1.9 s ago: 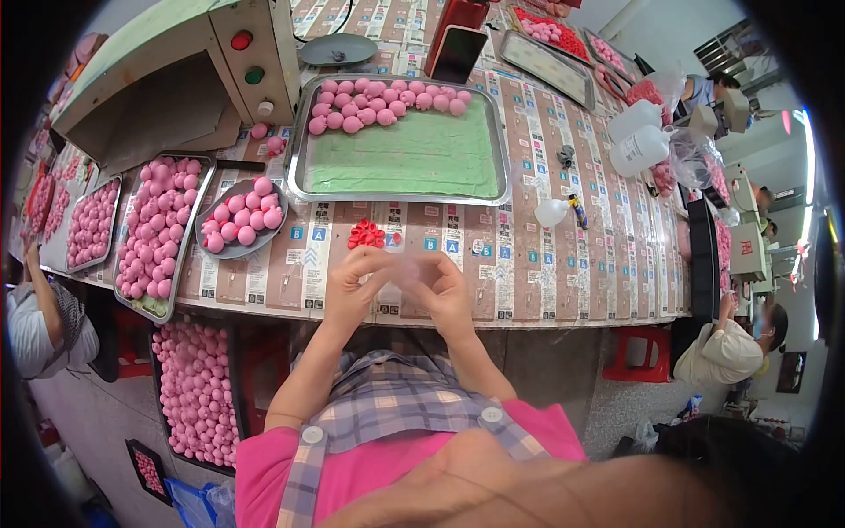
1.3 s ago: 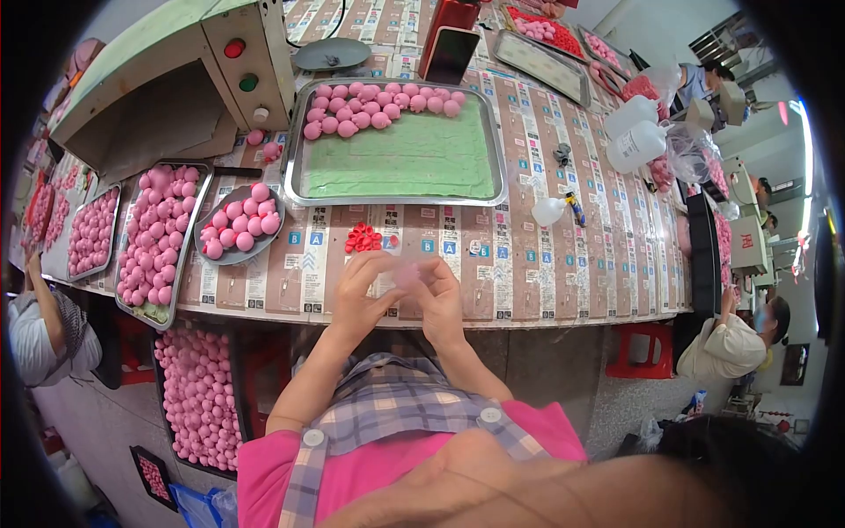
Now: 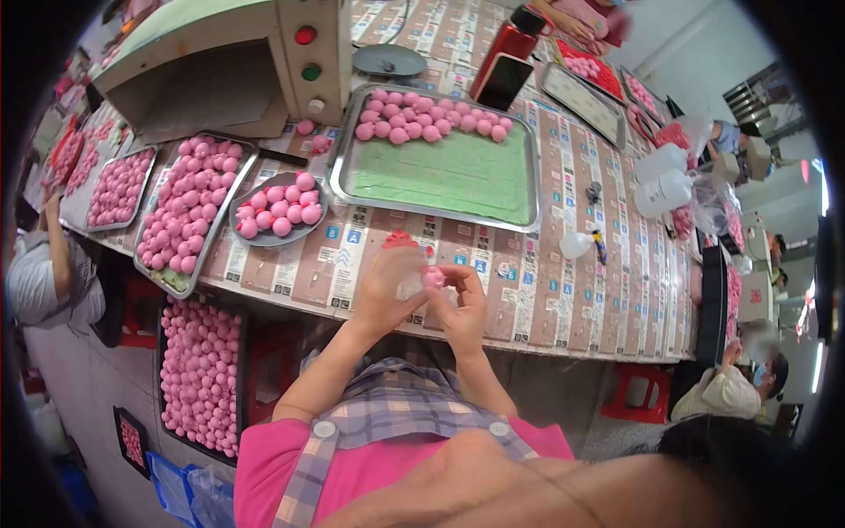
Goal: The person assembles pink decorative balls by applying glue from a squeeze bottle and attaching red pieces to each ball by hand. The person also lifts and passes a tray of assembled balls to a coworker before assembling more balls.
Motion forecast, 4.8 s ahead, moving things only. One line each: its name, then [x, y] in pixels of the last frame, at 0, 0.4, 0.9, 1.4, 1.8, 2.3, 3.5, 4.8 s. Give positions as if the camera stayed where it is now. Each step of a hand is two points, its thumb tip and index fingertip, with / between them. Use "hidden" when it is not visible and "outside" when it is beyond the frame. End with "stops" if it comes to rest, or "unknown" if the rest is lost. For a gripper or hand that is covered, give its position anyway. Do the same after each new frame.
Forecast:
white squeeze glue bottle: [576, 244] [576, 244] [576, 244] [576, 244] [576, 244] [576, 244] [526, 280] [488, 296]
pink ball: [433, 279] [276, 177] [280, 177] stops
left hand: [428, 284]/[421, 260] [283, 188]/[266, 175] [296, 174]/[253, 135] [596, 434]/[147, 169] [448, 489]/[202, 343] [437, 283]/[446, 268] [423, 274]/[428, 258] [413, 268]/[420, 260]
right hand: [428, 289]/[440, 268] [457, 288]/[463, 271] [454, 285]/[457, 274] [433, 254]/[437, 247] [444, 255]/[446, 250] [451, 278]/[449, 273] [527, 287]/[530, 269] [480, 302]/[497, 288]

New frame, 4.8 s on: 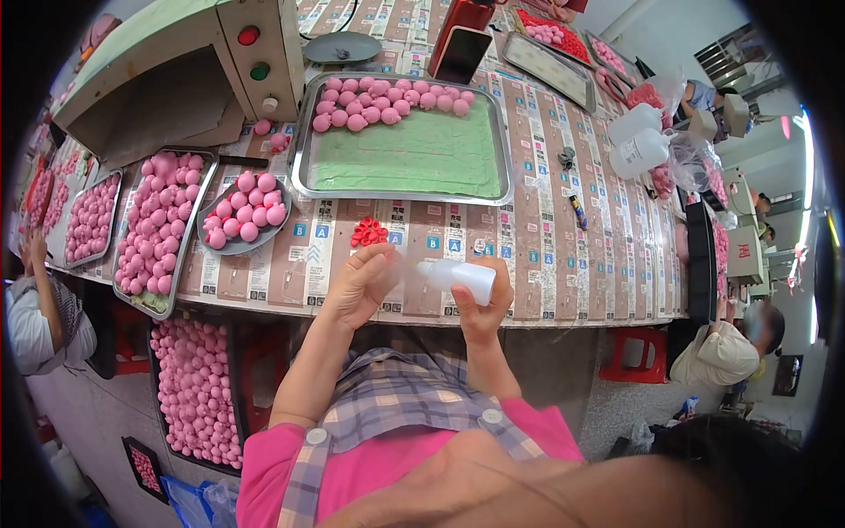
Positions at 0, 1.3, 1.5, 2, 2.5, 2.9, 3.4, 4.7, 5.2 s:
white squeeze glue bottle: [461, 279] [553, 222] stops
pink ball: [461, 107] [461, 107] [461, 107] [462, 107] [465, 135] [424, 253] [414, 262] [413, 273] [221, 202]
small red piece: [395, 259] [378, 243] [371, 241] [361, 242] [372, 243] [395, 254] [404, 259] hidden hidden
left hand: [381, 257]/[387, 248] [370, 246]/[373, 235] [364, 241]/[367, 231] [352, 241]/[356, 232] [367, 251]/[368, 235] [388, 263]/[391, 245] [394, 267]/[400, 253] [413, 281]/[398, 254] [250, 197]/[228, 188]
right hand: [452, 286]/[470, 268] [542, 223]/[556, 216] [551, 223]/[577, 218] [462, 105]/[464, 93] [463, 144]/[469, 122] [421, 266]/[429, 241] [406, 273]/[419, 252] [398, 279]/[419, 265] [423, 256]/[433, 238]

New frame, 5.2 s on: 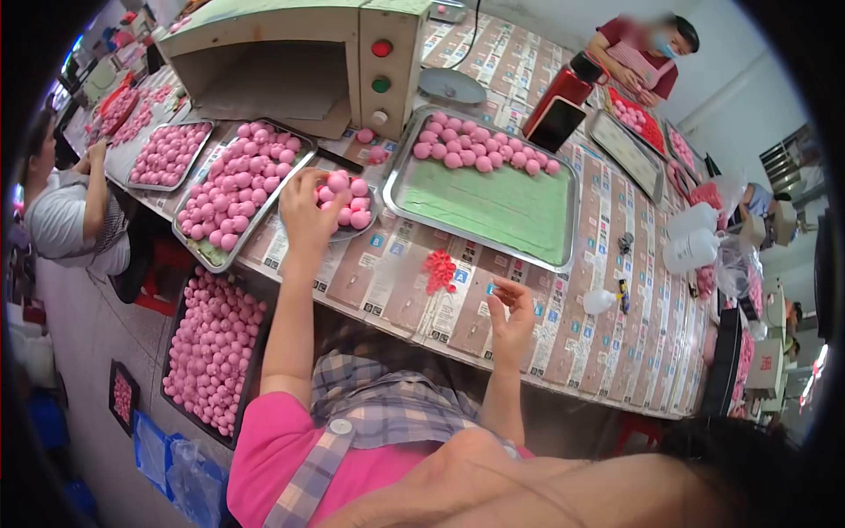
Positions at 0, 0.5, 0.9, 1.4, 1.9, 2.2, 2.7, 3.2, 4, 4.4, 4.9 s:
white squeeze glue bottle: [598, 301] [598, 301] [598, 301] [600, 301] [600, 300] [599, 312] [491, 307] [525, 306] [521, 317] stops
small red piece: hidden hidden hidden hidden hidden [455, 262] [469, 283] [465, 278] [463, 284] stops
left hand: [349, 195]/[331, 179] [323, 186]/[304, 177] [310, 180]/[295, 170] [439, 250]/[436, 242] [449, 259]/[442, 253] [448, 258]/[442, 252] [470, 293]/[475, 290] [451, 281]/[462, 274] stops
right hand: [486, 297]/[499, 285] [495, 307]/[500, 300] [566, 318]/[564, 317] [591, 306]/[612, 304] [592, 296]/[606, 296] [591, 308]/[599, 304] [476, 315]/[488, 296] [518, 314]/[525, 296] [509, 316]/[528, 311] stops

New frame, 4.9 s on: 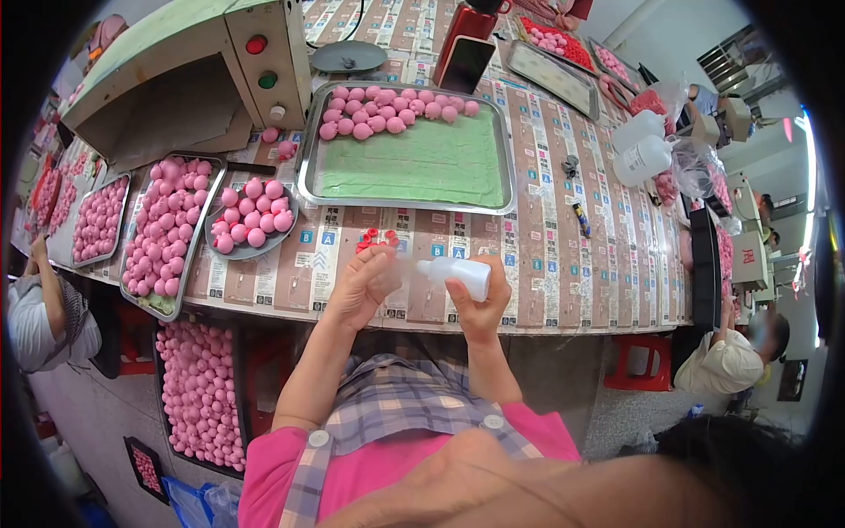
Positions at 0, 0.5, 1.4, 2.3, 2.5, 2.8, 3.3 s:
white squeeze glue bottle: [458, 277] [560, 242] stops
pink ball: [471, 108] [471, 108] [474, 105] [431, 260] [423, 265] [418, 268] [417, 276]
small red piece: [393, 259] [371, 244] [373, 242] [393, 258] [400, 262] [406, 265] hidden
left hand: [381, 258]/[388, 251] [363, 247]/[368, 238] [364, 244]/[368, 234] [387, 263]/[390, 249] [391, 268]/[395, 253] [396, 271]/[401, 258] [408, 287]/[407, 259]
right hand: [446, 278]/[465, 267] [553, 248]/[556, 240] [483, 118]/[479, 108] [444, 268]/[433, 242] [420, 280]/[426, 250] [413, 281]/[420, 255] [415, 283]/[421, 266]

